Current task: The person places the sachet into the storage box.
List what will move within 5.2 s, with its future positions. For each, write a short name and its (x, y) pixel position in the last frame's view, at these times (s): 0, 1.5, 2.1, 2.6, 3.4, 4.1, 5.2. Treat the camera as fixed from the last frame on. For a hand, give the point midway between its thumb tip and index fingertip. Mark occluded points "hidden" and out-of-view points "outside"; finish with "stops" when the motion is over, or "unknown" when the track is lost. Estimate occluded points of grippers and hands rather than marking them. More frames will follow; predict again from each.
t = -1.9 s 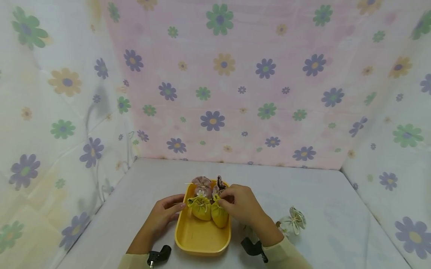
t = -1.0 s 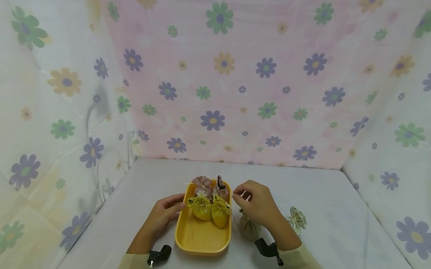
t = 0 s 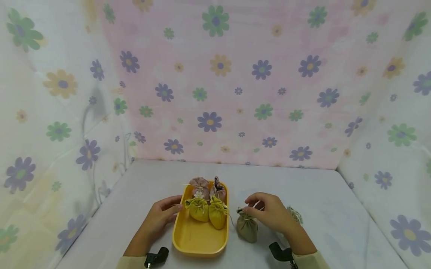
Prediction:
olive green sachet: (246, 227) (247, 226) (248, 226) (248, 223) (247, 216) (238, 217) (211, 224)
right hand: (239, 206) (244, 213) (244, 212) (244, 210) (242, 204) (233, 203) (203, 212)

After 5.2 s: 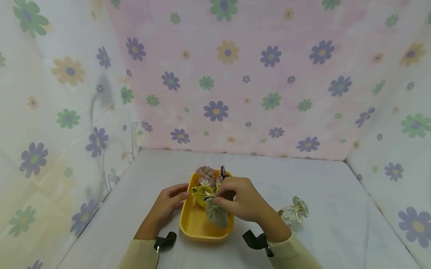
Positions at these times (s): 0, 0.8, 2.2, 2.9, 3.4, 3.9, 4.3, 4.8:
olive green sachet: (217, 213) (205, 219) (211, 217) stops
pale sachet with white flower: (292, 217) (292, 217) (292, 217) (290, 220) (285, 212) (275, 209) (268, 206) (256, 205)
yellow storage box: (207, 209) (207, 209) (217, 204) stops
left hand: (186, 188) (186, 188) (195, 184) stops
right hand: (209, 201) (197, 210) (286, 199) (288, 201) (283, 197) (273, 193) (266, 189) (251, 188)

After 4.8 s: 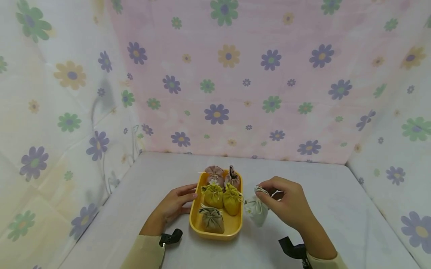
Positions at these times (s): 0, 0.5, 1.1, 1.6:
pale sachet with white flower: (257, 208) (241, 207) (231, 214) (231, 216)
right hand: (252, 191) (236, 191) (225, 198) (229, 199)

